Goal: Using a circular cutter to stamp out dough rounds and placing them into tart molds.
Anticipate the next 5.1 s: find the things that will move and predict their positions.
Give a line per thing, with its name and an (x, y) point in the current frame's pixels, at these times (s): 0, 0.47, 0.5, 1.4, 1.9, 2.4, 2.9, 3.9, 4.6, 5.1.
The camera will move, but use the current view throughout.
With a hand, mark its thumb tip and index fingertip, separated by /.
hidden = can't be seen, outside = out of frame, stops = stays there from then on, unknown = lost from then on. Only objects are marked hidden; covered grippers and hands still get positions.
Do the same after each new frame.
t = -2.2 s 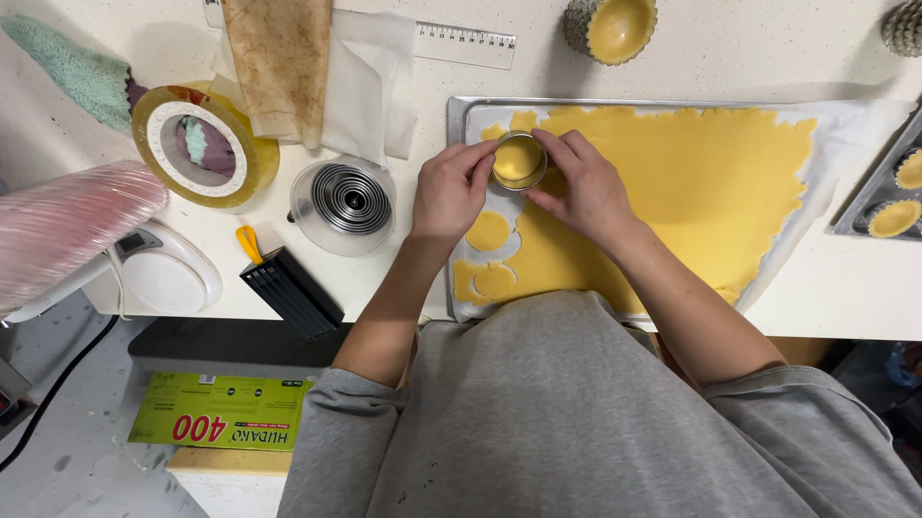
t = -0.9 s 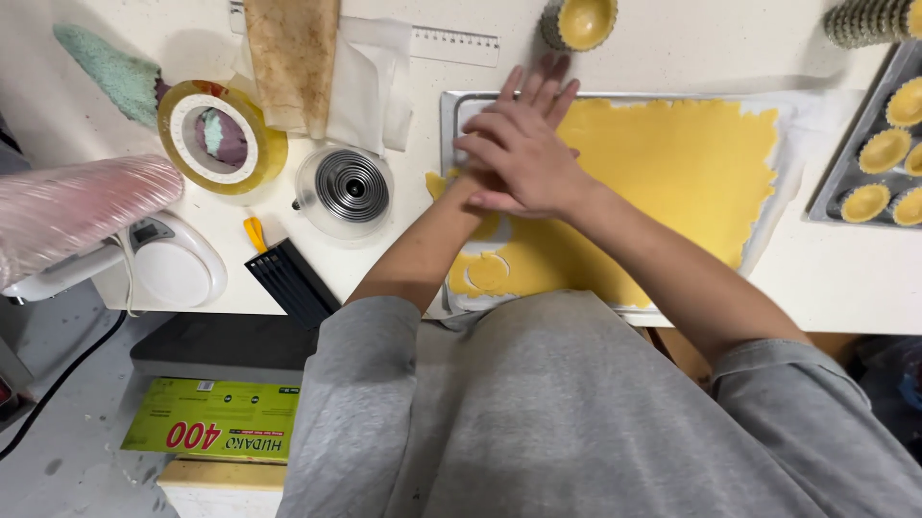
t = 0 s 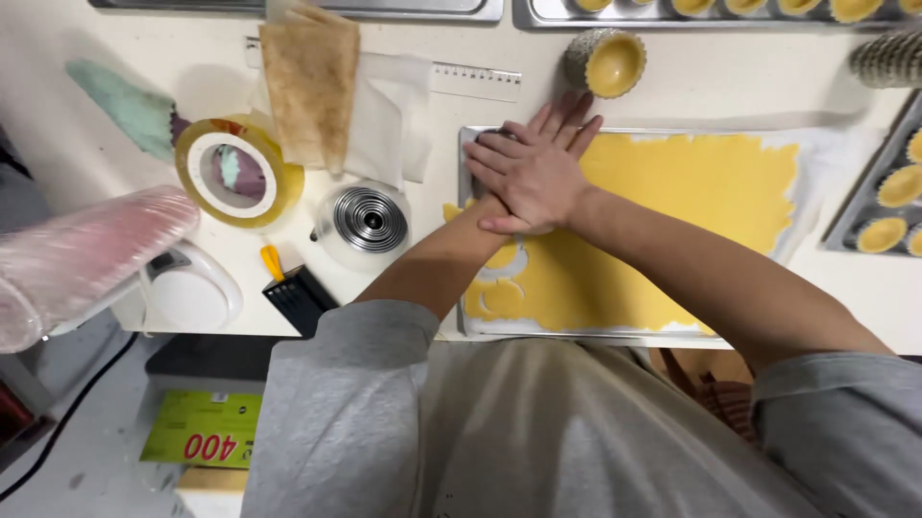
round metal dough cutter: hidden hidden hidden hidden hidden hidden (526, 187) (522, 180) (514, 215) (508, 207)
cut dough round: hidden hidden hidden hidden hidden hidden (526, 186) (523, 182) (514, 214) (509, 207)
left hand: (583, 159)/(601, 115) (582, 151)/(595, 107) (582, 152)/(595, 109) (590, 153)/(579, 88) (580, 193)/(613, 121) (588, 164)/(584, 100) (539, 213)/(516, 143) (524, 201)/(514, 152) (521, 235)/(517, 182) (513, 234)/(502, 205)
right hand: (481, 215)/(471, 144) (470, 223)/(447, 139) (469, 223)/(446, 140) (485, 249)/(447, 170) (475, 233)/(447, 157) (480, 243)/(451, 171) (659, 280)/(669, 257) (646, 281)/(655, 256) (642, 278)/(650, 254) (630, 283)/(638, 259)

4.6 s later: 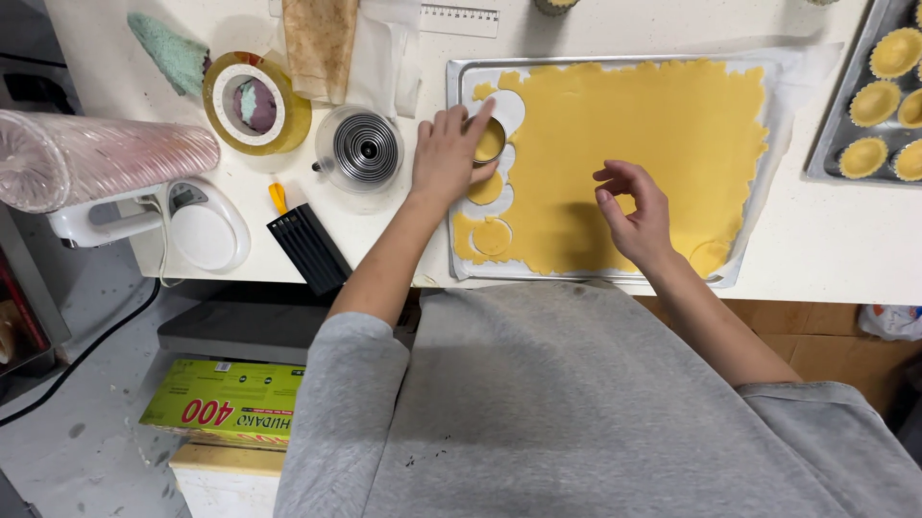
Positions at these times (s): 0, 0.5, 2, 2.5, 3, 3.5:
round metal dough cutter: (487, 140) (484, 139) (482, 134) (481, 137) (527, 212) (548, 235)
left hand: (494, 164)/(488, 102) (489, 169)/(478, 136) (474, 158)/(479, 89) (475, 164)/(477, 91) (531, 250)/(529, 156) (506, 226)/(474, 157)
right hand: (601, 192)/(607, 165) (590, 193)/(595, 166) (481, 174)/(473, 148) (478, 178)/(487, 164) (521, 251)/(521, 170) (539, 266)/(541, 214)

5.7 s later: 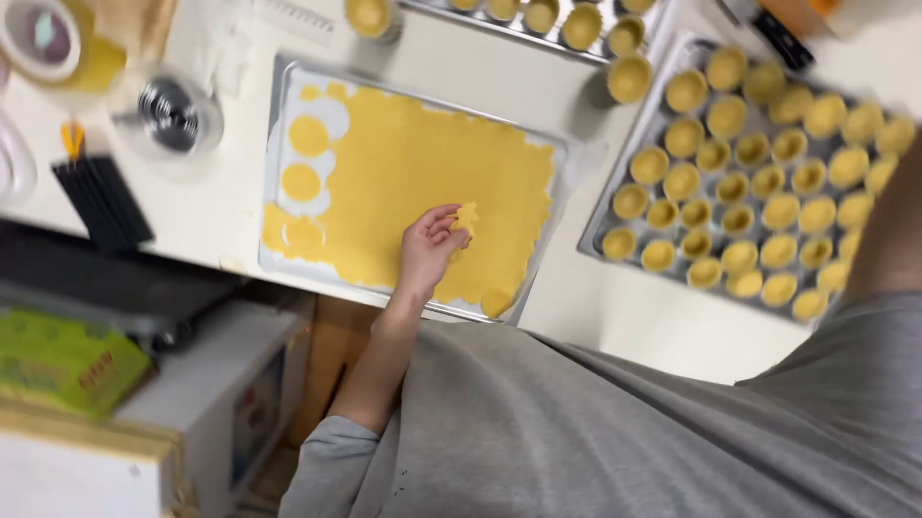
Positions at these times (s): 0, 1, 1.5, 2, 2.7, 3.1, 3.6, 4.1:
round metal dough cutter: hidden hidden hidden hidden (466, 325) (420, 323) (386, 302) (357, 292)
steel mixing bowl: hidden hidden hidden (717, 104) (384, 229) (346, 209) (302, 171) (251, 186)
nested ring cutter set in clear tub: (173, 115) (173, 115) (173, 115) (173, 115) (173, 115) (169, 111) outside outside
long yellow dough scrap: (465, 219) (453, 211) (441, 227) (402, 263) (206, 156) stops
left hand: (464, 233)/(459, 209) (457, 228)/(443, 209) (445, 240)/(432, 223) (437, 244)/(428, 219) (215, 168)/(245, 194) (128, 111)/(157, 138) (52, 7)/(93, 32) (164, 154)/(132, 136)

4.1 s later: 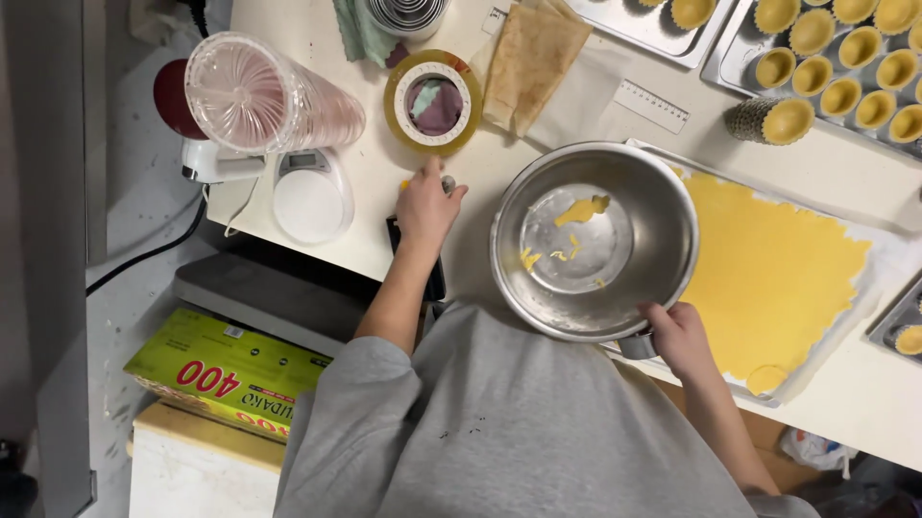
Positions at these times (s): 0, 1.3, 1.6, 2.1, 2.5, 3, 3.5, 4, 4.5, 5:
round metal dough cutter: (638, 345) (673, 359) (704, 386) (759, 356) (751, 364) (721, 389) (729, 382) (727, 384) (708, 371) (734, 385)
steel mixing bowl: (595, 242) (547, 221) stops
left hand: (465, 188)/(438, 167) (607, 282)/(601, 271) (653, 303)/(640, 298) (576, 273)/(565, 259) (655, 207)/(665, 195) (647, 170)/(649, 162) (637, 163)/(645, 159) (652, 166)/(659, 163) (620, 283)/(623, 272) (613, 280)/(608, 276)
right hand: (646, 303)/(642, 322) (697, 332)/(677, 333) (727, 350)/(704, 351) (782, 319)/(753, 322) (777, 332)/(750, 331) (752, 363)/(729, 359) (758, 354)/(733, 351) (757, 355)/(732, 353) (737, 342)/(714, 341) (761, 356)/(737, 353)

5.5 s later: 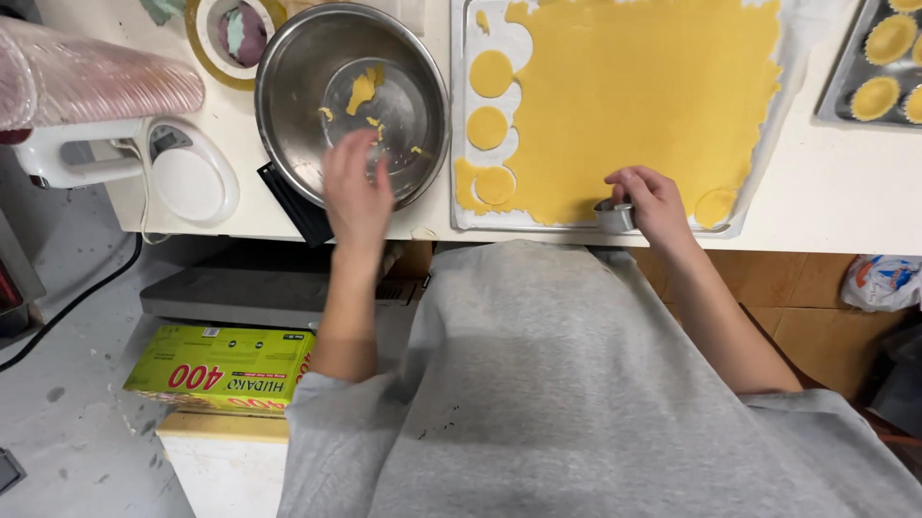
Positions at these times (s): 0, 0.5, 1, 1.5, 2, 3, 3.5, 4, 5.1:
round metal dough cutter: (615, 216) (594, 222) (600, 225) (599, 222) (585, 223) (575, 229) (575, 229) (580, 228) (585, 232)
small yellow dough scrap: (467, 197) (467, 197) (467, 197) (467, 197) (467, 197) (456, 212) (459, 209) (406, 224) (371, 146)
left hand: (396, 165)/(395, 155) (346, 147)/(347, 131) (465, 187)/(468, 155) (453, 206)/(452, 198) (459, 215)/(456, 207) (450, 209)/(441, 207) (457, 203)/(446, 200) (414, 226)/(397, 216) (484, 221)/(471, 215)
right hand: (624, 174)/(608, 184) (603, 179)/(587, 189) (606, 185)/(591, 194) (602, 181)/(588, 192) (583, 182)/(572, 193) (573, 188)/(563, 199) (572, 189)/(561, 200) (579, 186)/(568, 196) (583, 191)/(573, 203)

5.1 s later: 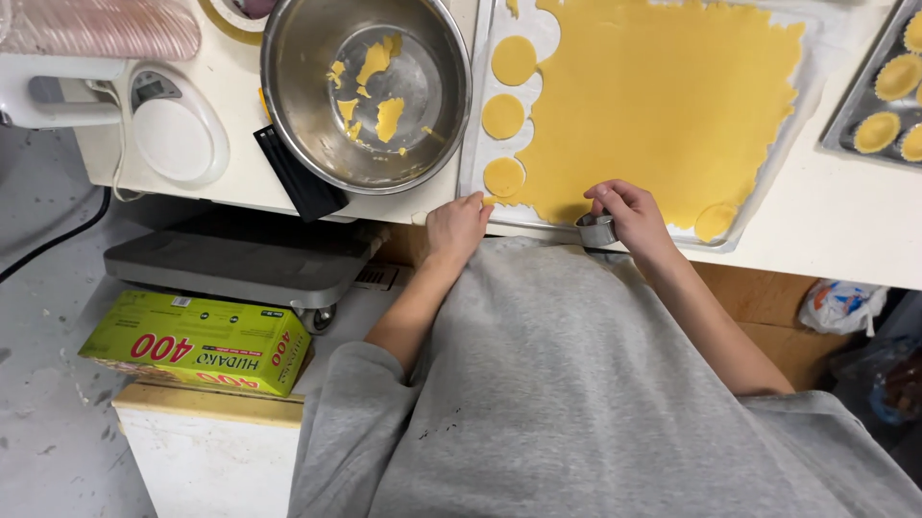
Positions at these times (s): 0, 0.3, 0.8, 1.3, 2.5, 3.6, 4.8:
round metal dough cutter: (596, 230) (598, 229) (608, 199) (588, 204) (545, 181) stops
left hand: (492, 210)/(479, 202) (489, 212)/(476, 209) (395, 141)/(387, 117) (492, 197)/(493, 188) (497, 176)/(500, 169) (512, 178)/(525, 161) (506, 178)/(523, 162)
right hand: (600, 188)/(587, 200) (602, 188)/(588, 198) (663, 151)/(600, 173) (615, 183)/(586, 189) (530, 199)/(552, 159) (546, 206)/(561, 156) (547, 206)/(561, 160)

